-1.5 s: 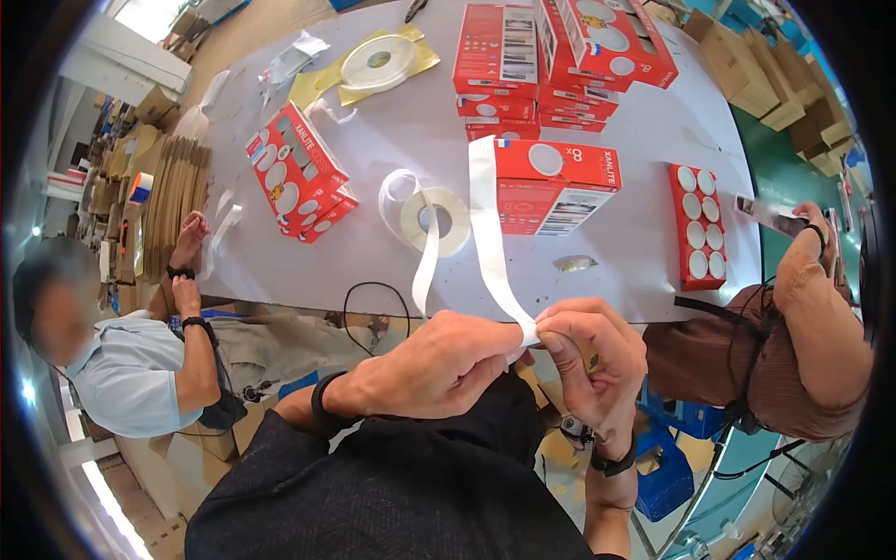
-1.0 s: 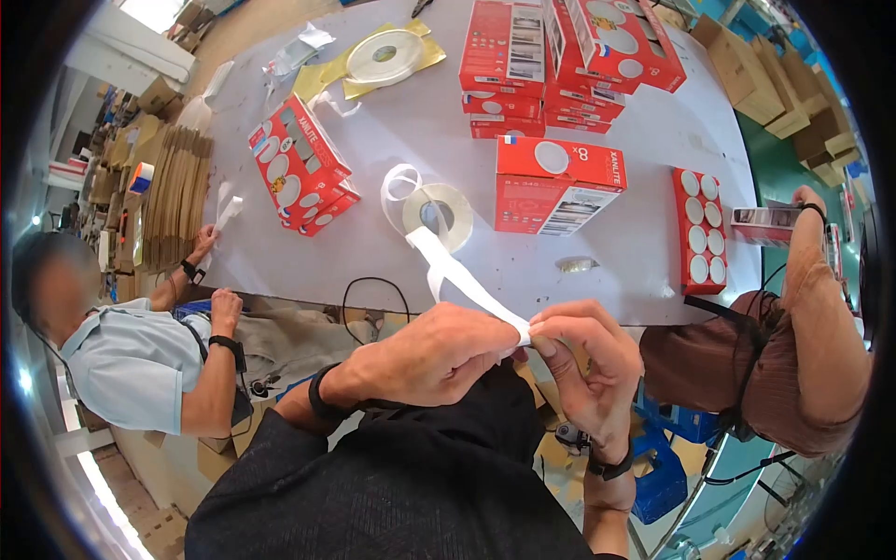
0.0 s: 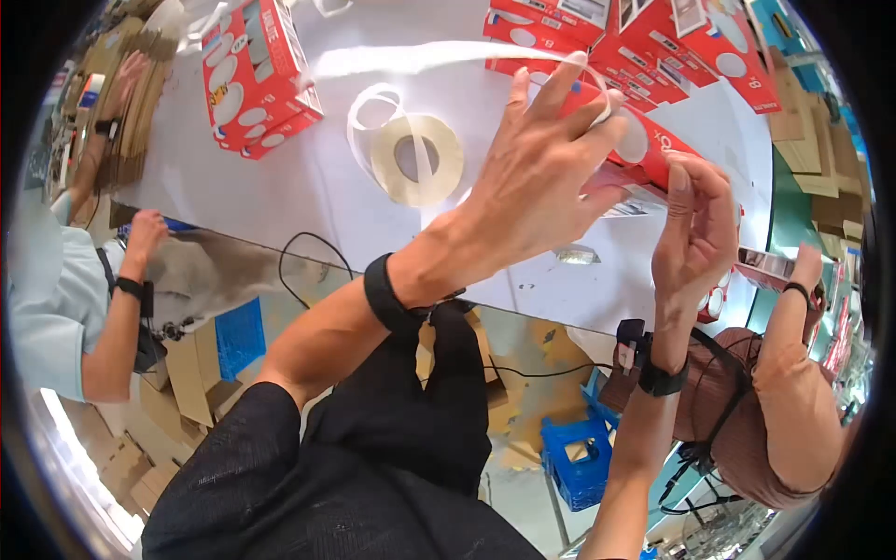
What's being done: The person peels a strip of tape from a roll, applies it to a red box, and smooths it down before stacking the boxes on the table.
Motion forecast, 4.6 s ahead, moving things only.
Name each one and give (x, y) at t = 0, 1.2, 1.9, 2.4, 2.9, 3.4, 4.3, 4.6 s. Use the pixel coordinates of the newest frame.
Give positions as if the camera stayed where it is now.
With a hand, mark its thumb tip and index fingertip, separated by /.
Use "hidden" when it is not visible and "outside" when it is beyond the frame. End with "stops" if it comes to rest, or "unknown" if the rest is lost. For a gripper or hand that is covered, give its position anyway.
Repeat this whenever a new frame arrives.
white tape backing strip: (518, 56) (566, 78) (509, 78) (360, 197) (194, 151) (203, 199) (358, 32) (388, 70)
red light bulb box: (623, 154) (622, 150) (592, 167) (126, 18) (216, 56) (208, 60) stops
red light bulb box: (728, 49) (728, 49) (728, 49) (728, 49) (728, 49) (728, 49) (644, 152) (588, 146)
left hand: (607, 175)/(622, 123) (597, 174)/(617, 130) (592, 181)/(609, 112) (383, 288)/(409, 259) (197, 138)/(211, 123) (199, 217)/(215, 207) (469, 113)/(480, 41) (456, 149)/(471, 101)
right hand: (674, 169)/(675, 163) (629, 190)/(640, 179) (628, 186)/(658, 114) (214, 51)/outside (289, 70)/(313, 66) (665, 53)/(738, 43) (737, 240)/(785, 133) (635, 190)/(656, 106)

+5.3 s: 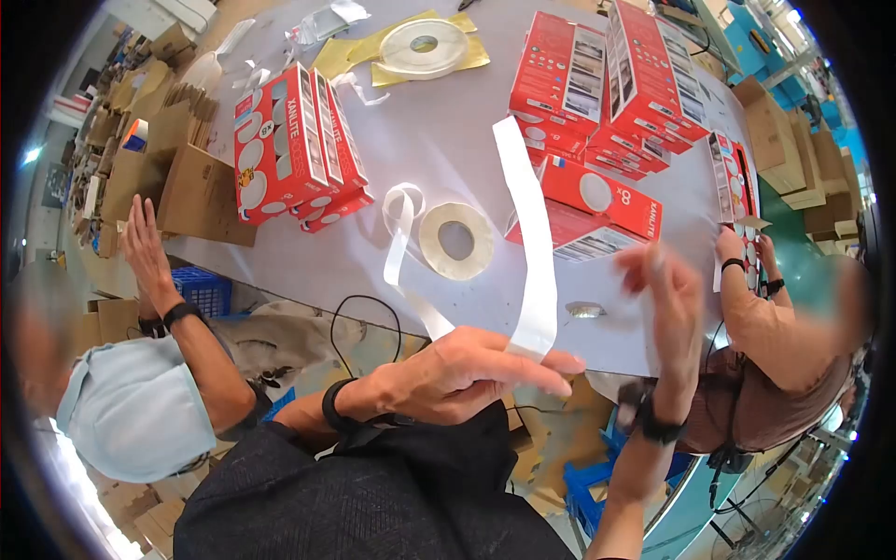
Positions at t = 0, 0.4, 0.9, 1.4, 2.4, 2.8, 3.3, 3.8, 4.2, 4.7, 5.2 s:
white tape backing strip: (536, 287) (614, 416) (597, 443) (592, 444) (587, 440) (590, 406) (534, 180) (558, 171) stops
left hand: (514, 383)/(563, 388) (568, 474)/(603, 390) (568, 494)/(598, 472) (573, 478)/(598, 463) (561, 471)/(571, 471) (547, 443)/(585, 413) (561, 222)/(575, 195) (582, 222)/(582, 196) (579, 221)/(582, 202) (579, 220)/(581, 198) (584, 217)/(585, 191)
right hand: (642, 253)/(615, 254) (658, 396)/(633, 410) (635, 396)/(604, 403) (584, 470)/(608, 467) (596, 465)/(607, 461) (640, 402)/(630, 397) (645, 223)/(648, 218) (612, 210)/(615, 204) (603, 216)/(609, 210) (596, 229)/(601, 217) (605, 217)/(611, 174)

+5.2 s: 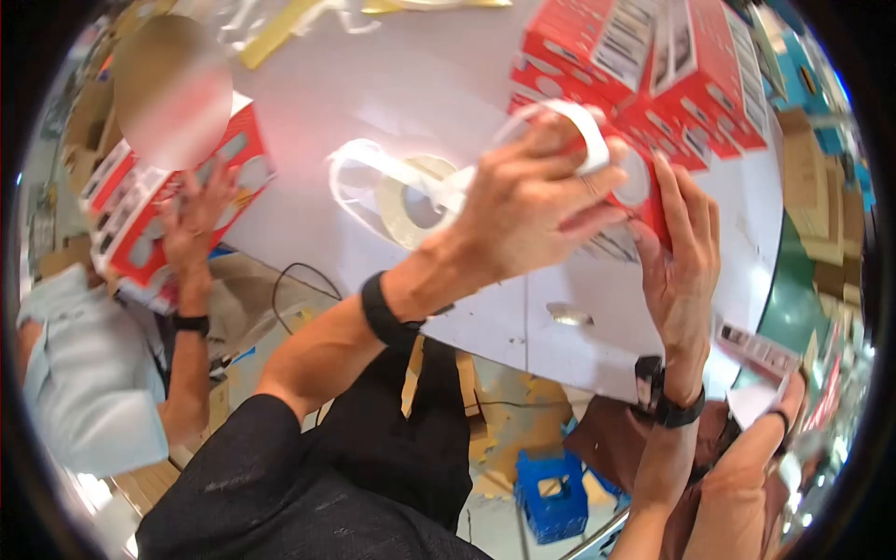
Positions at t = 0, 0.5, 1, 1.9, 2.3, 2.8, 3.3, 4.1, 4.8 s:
white tape backing strip: (582, 126) (441, 348) (476, 352) (419, 142) (395, 175) (478, 267) (464, 350) (526, 541) (499, 533)
red light bulb box: (630, 189) (521, 81) (317, 73) stops
red light bulb box: (591, 45) (591, 45) (591, 45) (546, 73) (586, 209) (609, 280) stops
left hand: (610, 214)/(622, 176) (458, 447)/(471, 438) (509, 443)/(518, 437) (457, 44)/(479, 81) (498, 277)/(497, 193) (553, 334)/(573, 240) (488, 433)/(555, 431) outside outside
right hand: (639, 221)/(664, 161) (553, 139)/outside (321, 132)/(296, 107) (554, 167)/(558, 132) (615, 333)/(702, 292) (624, 334)/(680, 290) (720, 405)/(699, 351) (600, 518)/(546, 534) (567, 514)/(516, 532)

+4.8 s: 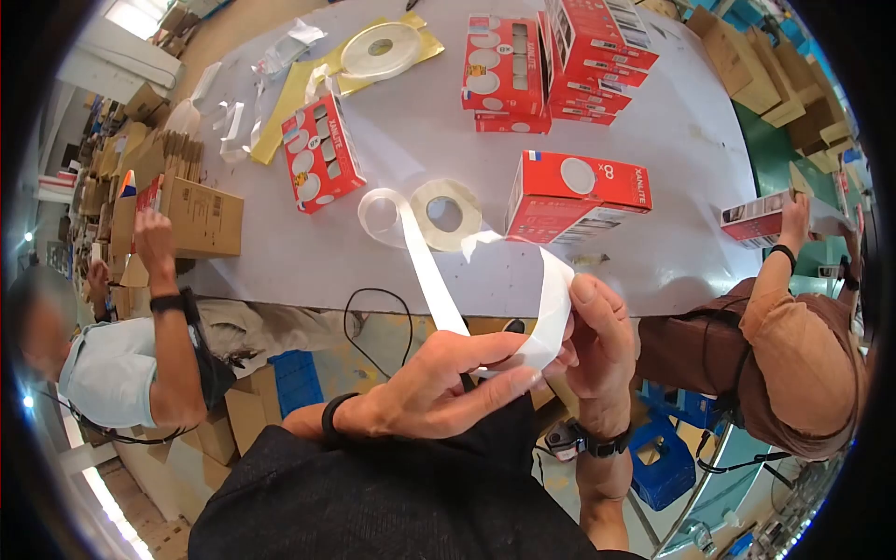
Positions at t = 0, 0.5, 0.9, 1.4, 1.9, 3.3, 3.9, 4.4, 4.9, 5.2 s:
white tape backing strip: (550, 308) (531, 294) (524, 308) (529, 324) (529, 311) (534, 336) (538, 335) (530, 326) (522, 314) (526, 308)
left hand: (524, 370)/(557, 350) (519, 355)/(538, 341) (506, 366)/(521, 363) (519, 362)/(542, 355) (503, 372)/(535, 358) (521, 370)/(552, 354) (518, 361)/(544, 354) (509, 366)/(540, 354) (512, 374)/(541, 354) (516, 366)/(540, 351)
right hand: (588, 281)/(565, 312) (535, 344)/(551, 316) (544, 351)/(550, 332) (557, 344)/(559, 326) (549, 364)/(555, 351) (577, 279)/(560, 261) (563, 314)/(556, 267) (559, 350)/(581, 324) (531, 364)/(545, 341) (539, 356)/(545, 339)

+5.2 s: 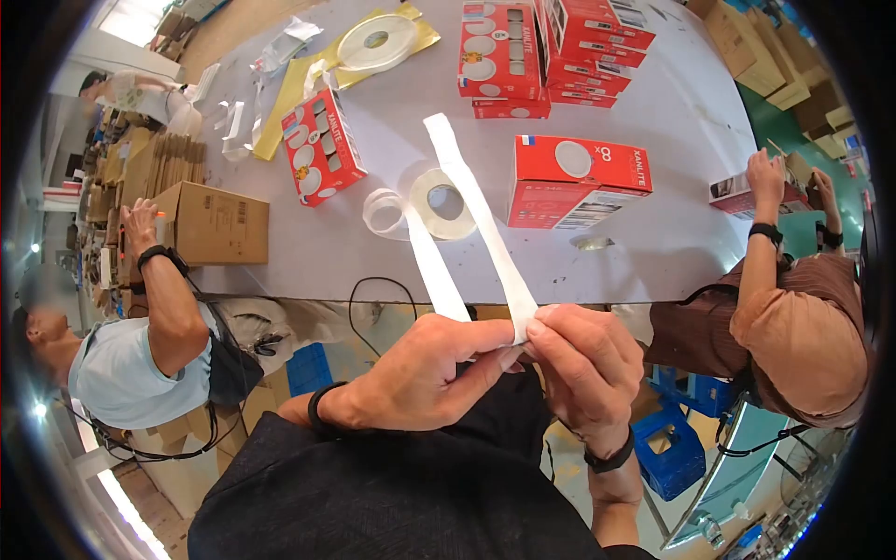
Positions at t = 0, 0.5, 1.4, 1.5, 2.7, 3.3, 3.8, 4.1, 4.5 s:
white tape backing strip: (515, 294) (525, 314) (539, 132) (540, 133) (539, 141) (278, 268) (318, 301) (330, 291) (332, 211)
red light bulb box: (577, 181) (577, 181) (584, 162) (585, 163) (583, 170) (534, 158) (298, 140) (293, 142) (303, 138)
left hand: (506, 354)/(531, 338) (502, 349)/(524, 340) (572, 188)/(565, 153) (572, 192)/(567, 155) (573, 187)/(566, 155) (311, 311)/(308, 286) (351, 329)/(366, 323) (356, 309)/(373, 299) (361, 217)/(379, 193)
right hand: (531, 344)/(534, 326) (553, 318)/(555, 313) (604, 164)/(607, 158) (603, 165)/(607, 158) (591, 181)/(590, 135) (585, 143)/(577, 91) (306, 179)/(286, 165) (320, 173)/(305, 162) (578, 111)/(592, 99)

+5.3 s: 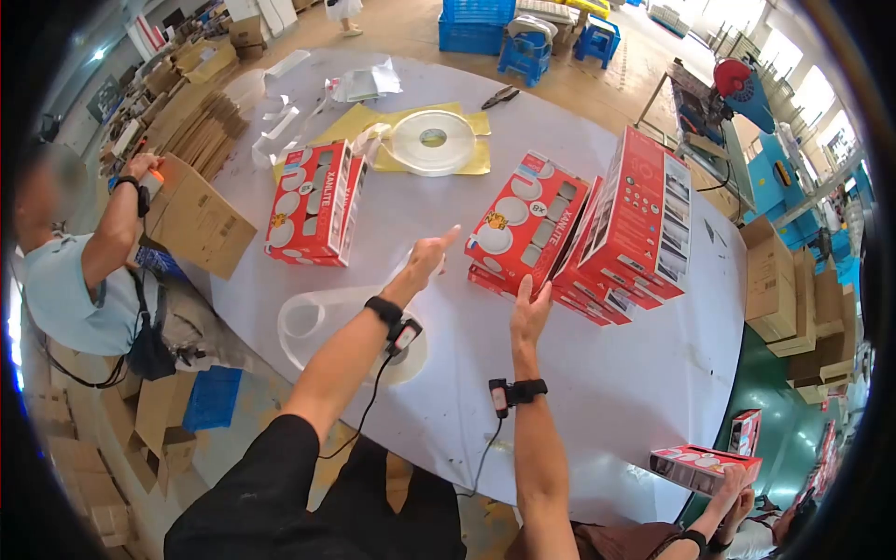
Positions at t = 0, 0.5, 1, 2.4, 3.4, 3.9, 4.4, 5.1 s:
white tape backing strip: (392, 287) (365, 276) (329, 372) (369, 557) (345, 536) (378, 532) (408, 530) (487, 337)
red light bulb box: (528, 221) (465, 251) (453, 434) (505, 425) (505, 425) (505, 425) (505, 425) (529, 392)
left hand: (455, 237)/(453, 243) (403, 297)/(408, 290) (398, 402)/(415, 391) outside/(368, 521) (323, 554)/(354, 554) (358, 552)/(380, 556) (354, 535)/(401, 524) (512, 402)/(520, 378)
right hand: (529, 277)/(549, 278) (496, 330)/(507, 312) (524, 465)/(490, 458) (425, 554)/(385, 541) outside outside (482, 535)/(478, 526) (557, 421)/(561, 415)

